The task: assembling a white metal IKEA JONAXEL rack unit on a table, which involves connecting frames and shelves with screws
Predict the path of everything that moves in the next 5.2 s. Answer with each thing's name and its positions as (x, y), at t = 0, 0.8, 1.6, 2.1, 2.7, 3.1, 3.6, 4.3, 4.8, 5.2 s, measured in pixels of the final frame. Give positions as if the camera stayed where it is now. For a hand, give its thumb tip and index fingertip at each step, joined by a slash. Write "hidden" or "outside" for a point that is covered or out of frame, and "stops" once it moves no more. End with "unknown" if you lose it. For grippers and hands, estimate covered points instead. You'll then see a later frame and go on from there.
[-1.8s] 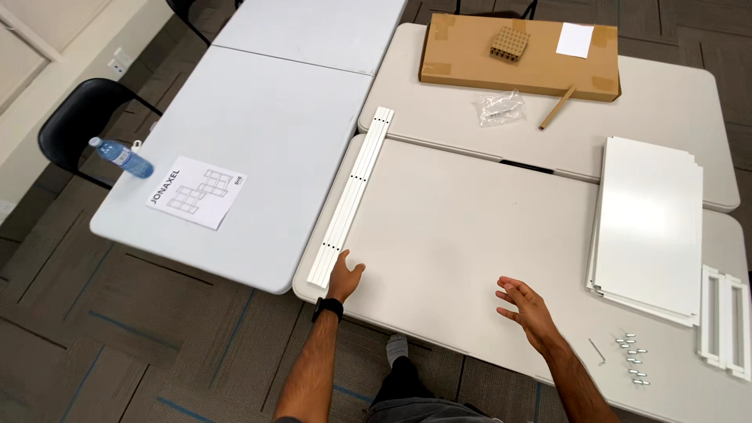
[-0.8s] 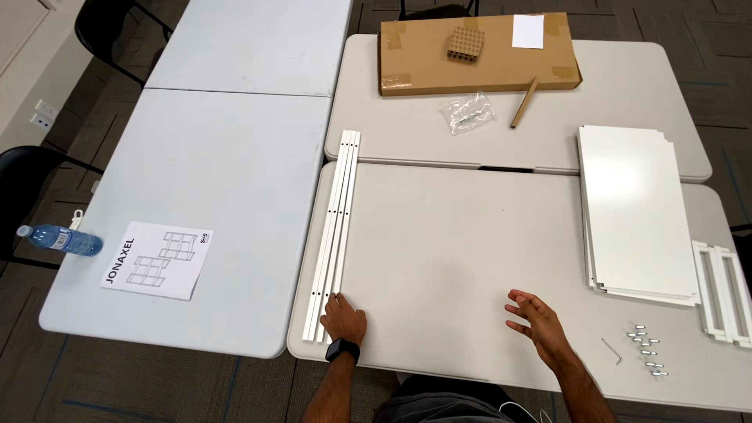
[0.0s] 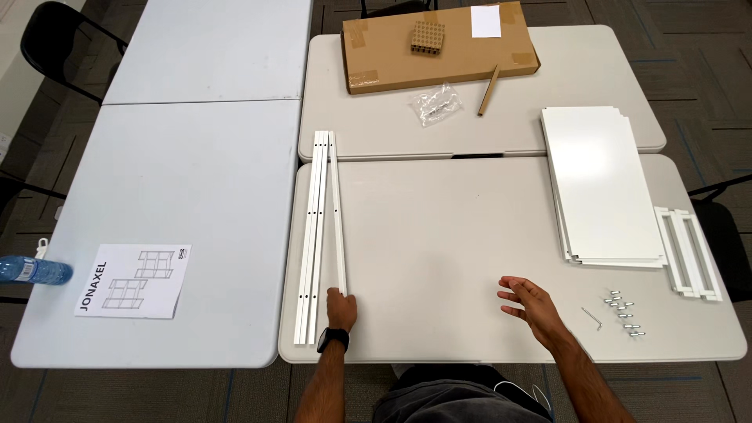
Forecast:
long white metal post: (338, 229) (437, 211) (572, 215) (660, 184) (648, 154) (640, 154) (636, 152) (575, 78) (470, 62) (435, 86)
white metal shelf panel: (603, 182) (603, 182) (603, 182) (603, 182) (594, 173) (578, 178) (587, 180) (502, 169) (448, 181) (438, 199)
left hand: (348, 296)/(341, 292) (458, 273)/(461, 275) (577, 299)/(573, 304) (575, 248)/(568, 245) (565, 229)/(544, 228) (538, 236)/(524, 235) (538, 238)/(541, 233) (502, 269)/(503, 258) (482, 244)/(454, 243) (464, 239)/(430, 235)
right hand: (513, 281)/(501, 283) (455, 295)/(455, 273) (566, 293)/(563, 289) (626, 251)/(632, 262) (625, 236)/(638, 234) (612, 234)/(621, 244) (621, 232)/(625, 241) (576, 181)/(601, 187) (523, 188)/(547, 189) (504, 204)/(513, 203)

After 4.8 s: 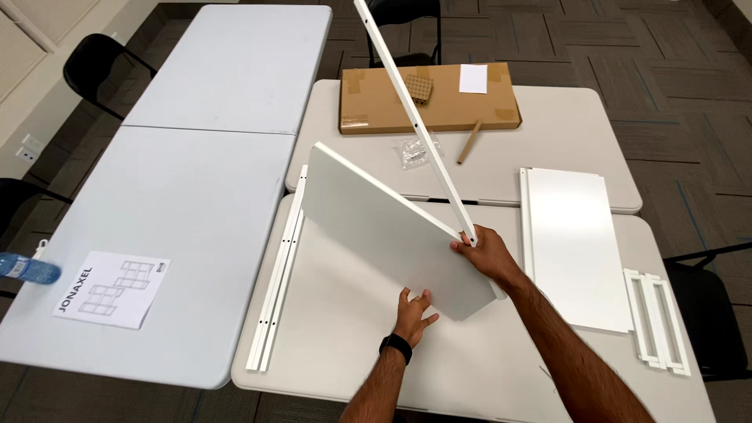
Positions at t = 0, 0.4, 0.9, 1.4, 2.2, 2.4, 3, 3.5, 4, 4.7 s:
long white metal post: (417, 123) (389, 141) (376, 164) (369, 186) (371, 195) (373, 190) (519, 185) (525, 230) (507, 228) (509, 217)
white metal shelf panel: (394, 229) (380, 246) (394, 255) (398, 266) (396, 268) stops
left hand: (428, 293)/(407, 289) (407, 287)/(381, 279) (394, 272)/(378, 252) (419, 263)/(413, 244) (426, 270)/(424, 261) (436, 274)/(433, 264) (482, 283)/(483, 277) (494, 279)/(486, 274) (496, 285)/(513, 253) (491, 283)/(515, 266)
right hand: (454, 244)/(474, 248) (443, 256)/(452, 257) (445, 261)/(455, 262) (448, 274)/(454, 269) (446, 278)/(458, 277) (443, 275)/(454, 272) (528, 239)/(510, 253) (524, 281)/(514, 271) (503, 293)/(512, 271) (499, 289)/(510, 273)

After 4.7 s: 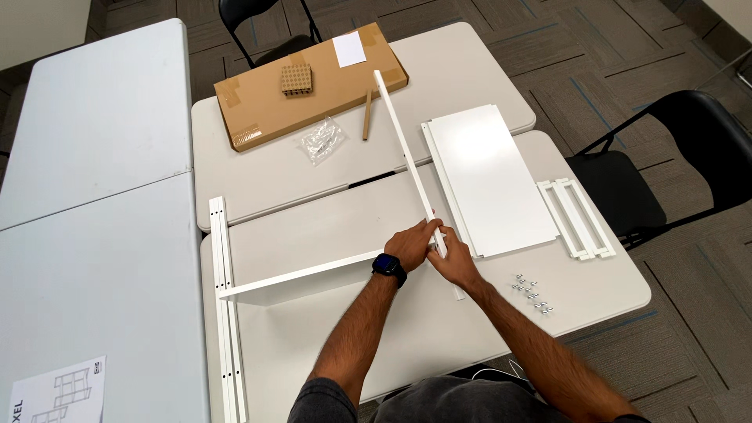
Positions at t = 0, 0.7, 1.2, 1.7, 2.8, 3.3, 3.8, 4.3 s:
long white metal post: (417, 182) (413, 170) (414, 168) (416, 162) (414, 167) (413, 174) (415, 170) (417, 169)
left hand: (425, 248)/(440, 225) (425, 249)/(438, 227) (454, 251)/(444, 219) stops
right hand: (430, 254)/(437, 233) (436, 261)/(433, 268) (431, 264)/(433, 274) (430, 276)/(432, 269) (385, 277)/(368, 263) (385, 277)/(370, 254) (499, 237)/(499, 225) (516, 279)/(517, 272)

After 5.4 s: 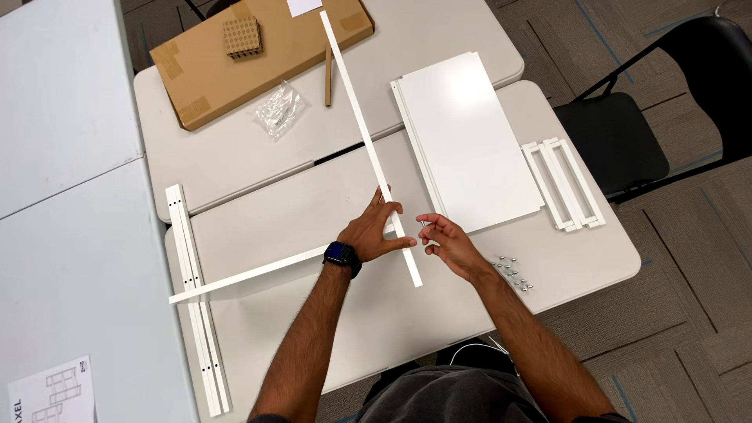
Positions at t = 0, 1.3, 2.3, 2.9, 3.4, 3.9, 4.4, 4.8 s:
small silver screw: (423, 224) (405, 224) hidden hidden (404, 231) (406, 231) (407, 230) hidden
left hand: (414, 242)/(400, 216) (414, 240)/(399, 213) (415, 246)/(400, 221) (414, 245)/(400, 221) (419, 255)/(408, 215) (419, 266)/(404, 222) stops
right hand: (425, 231)/(417, 218) (403, 220)/(403, 216) (410, 225)/(408, 232) (407, 271)/(398, 259) (405, 275)/(396, 259) (405, 276)/(405, 267) (414, 234)/(409, 223) (410, 232)/(409, 227)

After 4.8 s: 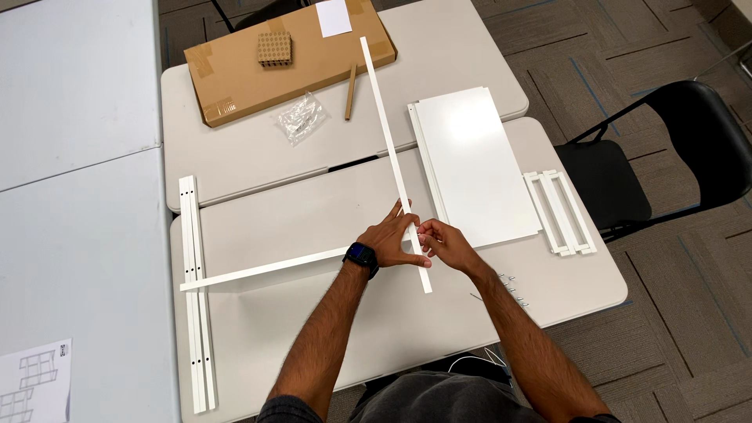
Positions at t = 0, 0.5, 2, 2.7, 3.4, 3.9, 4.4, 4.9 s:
right hand: (421, 236)/(419, 233) (421, 230)/(419, 237) (421, 234)/(419, 238) (422, 232)/(422, 241) (419, 231)/(418, 240) (422, 231)/(418, 237) (423, 223)/(418, 239) (421, 221)/(422, 239)

